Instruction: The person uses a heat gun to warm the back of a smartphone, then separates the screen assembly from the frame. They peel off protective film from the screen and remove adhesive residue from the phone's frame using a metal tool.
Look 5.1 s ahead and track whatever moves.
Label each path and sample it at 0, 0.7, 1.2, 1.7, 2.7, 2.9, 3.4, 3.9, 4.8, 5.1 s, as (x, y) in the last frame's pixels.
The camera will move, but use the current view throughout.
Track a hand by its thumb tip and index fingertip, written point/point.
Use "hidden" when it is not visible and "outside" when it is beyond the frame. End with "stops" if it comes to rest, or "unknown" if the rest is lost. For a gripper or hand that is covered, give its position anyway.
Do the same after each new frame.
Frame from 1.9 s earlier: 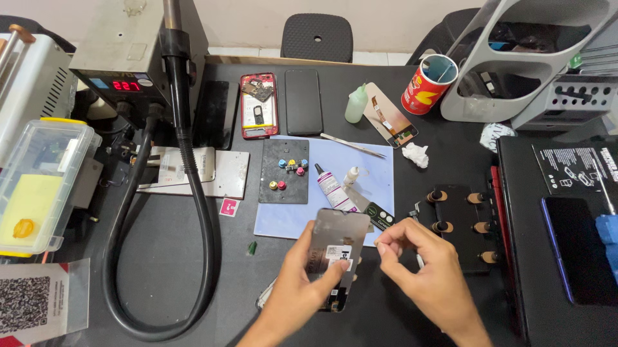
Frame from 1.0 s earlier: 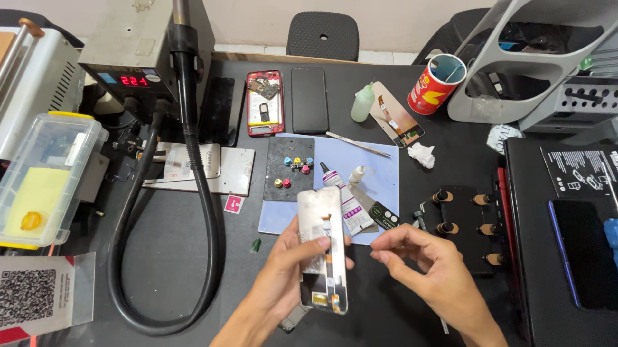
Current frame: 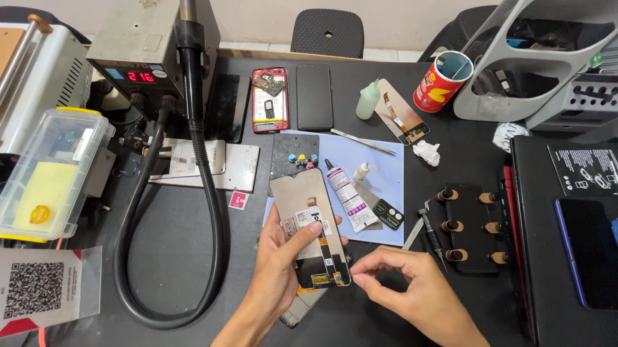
phone screen assembly with silver back and flex cable: (310, 229) (317, 235) (309, 231) (303, 226) (307, 238) (311, 235) (315, 234) (310, 230) (326, 239) (330, 242)
left hand: (319, 224)/(312, 191) (331, 235)/(321, 207) (322, 226)/(308, 197) (307, 217)/(303, 191) (322, 234)/(305, 209) (323, 230)/(307, 204) (329, 228)/(317, 198) (320, 222)/(311, 189) (338, 237)/(326, 199) (345, 243)/(330, 209)
right hand: (358, 283)/(354, 277) (356, 285)/(368, 277) (356, 277)/(369, 270) (355, 278)/(355, 277) (355, 280)/(369, 274) (357, 281)/(371, 271) (365, 287)/(374, 279) (375, 270)/(389, 275) (362, 275)/(364, 276) (360, 281)/(373, 275)

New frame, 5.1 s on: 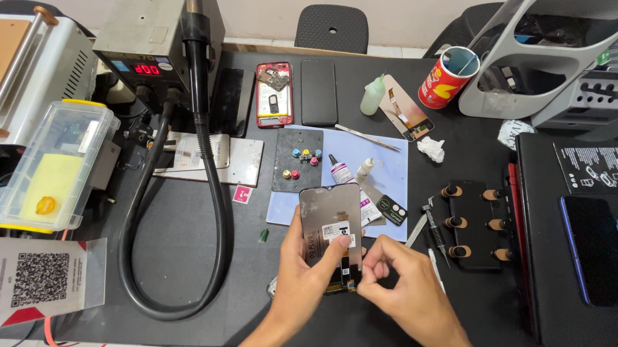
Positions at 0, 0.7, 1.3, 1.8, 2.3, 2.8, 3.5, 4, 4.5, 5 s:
phone screen assembly with silver back and flex cable: (331, 238) (314, 229) (320, 232) (325, 236) (317, 229) (319, 232) (325, 237) (312, 215) (313, 215) (254, 193)
left hand: (346, 239)/(331, 206) (324, 222)/(316, 194) (331, 227)/(323, 194) (341, 234)/(325, 204) (326, 224)/(318, 192) (331, 228)/(318, 192) (340, 234)/(326, 202) (265, 205)/(311, 174) (267, 201)/(309, 175) (253, 185)/(253, 164)
right hand: (361, 278)/(373, 272) (376, 271)/(385, 264) (365, 274)/(365, 271) (361, 275)/(373, 267) (389, 260)/(399, 279) (366, 271)/(365, 264) (362, 275)/(375, 269) (388, 244)/(389, 261) (386, 246)/(384, 255) (368, 254)/(372, 239)

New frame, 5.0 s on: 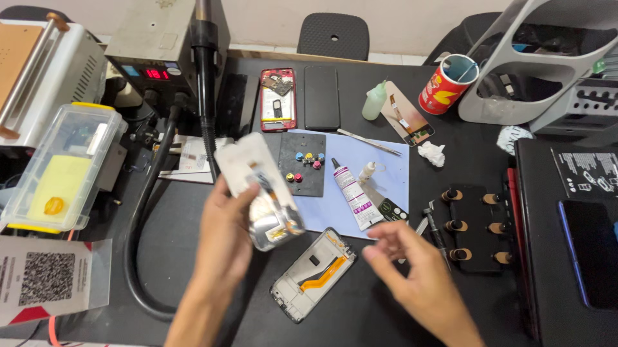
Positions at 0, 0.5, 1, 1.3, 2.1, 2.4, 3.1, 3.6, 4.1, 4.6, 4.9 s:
phone screen assembly with silver back and flex cable: (260, 192) (368, 227) (464, 214) (465, 214) (471, 217) (475, 223) stops
grey phone frame with black rim: (313, 275) (313, 275) (313, 275) (347, 256) (335, 272) (337, 277) (354, 288) (352, 299) stops
left hand: (257, 186)/(257, 165) (342, 237)/(360, 215) (362, 260)/(365, 232) (351, 252)/(351, 219) (345, 264)/(343, 215) (326, 230)/(372, 232) (340, 249)/(387, 269) (352, 262)/(383, 262) (353, 263)/(369, 286) (354, 264)/(372, 259) (354, 262)/(374, 257)
right hand: (369, 254)/(373, 240) (353, 266)/(371, 210) (444, 232)/(482, 216) (445, 232)/(486, 200) (448, 218)/(483, 191) (410, 234)/(410, 215) (391, 249)/(388, 232) (383, 254)/(383, 240) (379, 254)/(385, 246) stops

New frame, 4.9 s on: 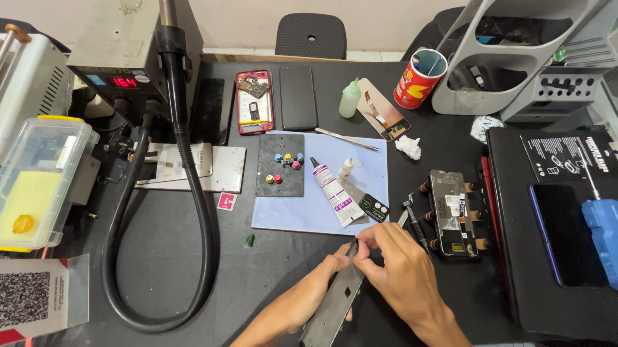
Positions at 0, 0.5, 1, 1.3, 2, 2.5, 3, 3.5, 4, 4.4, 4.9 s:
grey phone frame with black rim: (335, 298) (335, 299) (334, 298) (335, 295) (324, 294) (318, 291) (321, 291) (317, 234) (280, 231) (284, 236) (301, 248)
left hand: (340, 259)/(361, 253) (344, 263)/(355, 248) (342, 259)/(362, 254) (339, 253)/(357, 288) (328, 252)/(378, 252) (320, 244)/(372, 259) (327, 243)/(363, 280) (336, 264)/(327, 195) (284, 217)/(308, 205) (290, 221)/(310, 214) (315, 242)/(321, 227)
right hand: (360, 249)/(366, 240) (363, 254)/(372, 245) (365, 245)/(371, 241) (362, 246)/(370, 241) (397, 230)/(401, 244) (363, 251)/(382, 249) (365, 253)/(352, 237) (380, 225)/(376, 221) (346, 251)/(338, 262) (341, 257)/(340, 254) (340, 271)/(348, 262)

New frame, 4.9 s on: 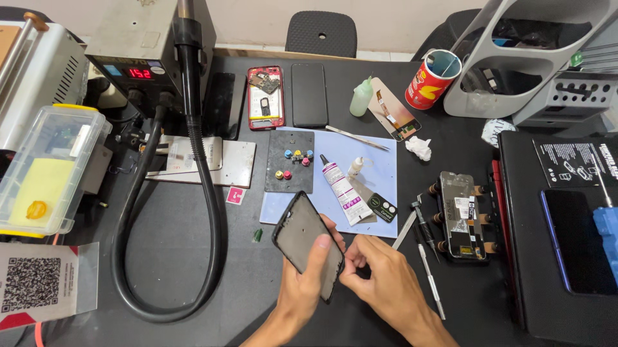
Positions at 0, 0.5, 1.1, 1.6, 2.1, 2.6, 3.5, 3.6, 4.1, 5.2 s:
grey phone frame with black rim: (308, 246) (298, 243) (287, 236) (299, 247) (304, 253) (311, 250) (289, 236) (290, 236) (287, 234) (308, 247)
left hand: (323, 239)/(329, 225) (294, 223)/(320, 222) (272, 213)/(311, 215) (299, 239)/(319, 224) (307, 246)/(325, 231) (315, 240)/(331, 231) (271, 211)/(315, 214) (268, 209)/(315, 213) (267, 208)/(313, 212) (311, 233)/(329, 225)
right hand: (346, 270)/(354, 261) (346, 268)/(355, 260) (354, 250)/(358, 249) (347, 261)/(356, 245) (346, 273)/(360, 261) (342, 276)/(354, 264) (361, 264)/(366, 247) (365, 261)/(365, 246) (358, 257)/(368, 246) (345, 268)/(356, 259)

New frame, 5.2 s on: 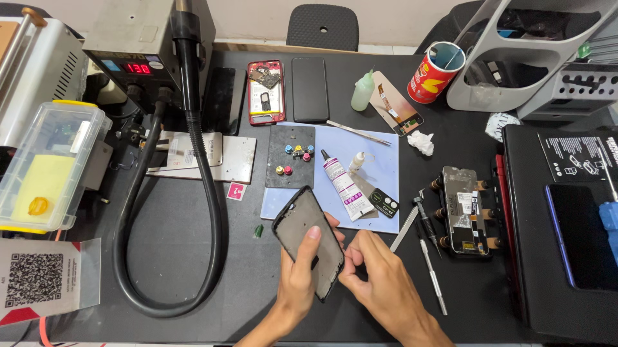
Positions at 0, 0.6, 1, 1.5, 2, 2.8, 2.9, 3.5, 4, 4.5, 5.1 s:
grey phone frame with black rim: (309, 244) (314, 243) (304, 238) (301, 236) (295, 234) (300, 237) (303, 240) (308, 246) (317, 247) (320, 245) (310, 243)
left hand: (312, 229)/(330, 222) (320, 222)/(334, 230) (300, 208)/(330, 225) (289, 201)/(328, 222) (280, 200)/(323, 216) (298, 219)/(325, 218) (305, 224)/(325, 219) (311, 230)/(325, 223) (324, 233)/(336, 230) (327, 231)/(340, 231) (314, 225)/(330, 227)
right hand: (346, 265)/(358, 256) (339, 273)/(348, 263) (347, 282)/(364, 266) (362, 263)/(374, 255) (362, 260)/(357, 245) (347, 262)/(353, 244) (345, 263)/(355, 246) (344, 268)/(355, 255) stops

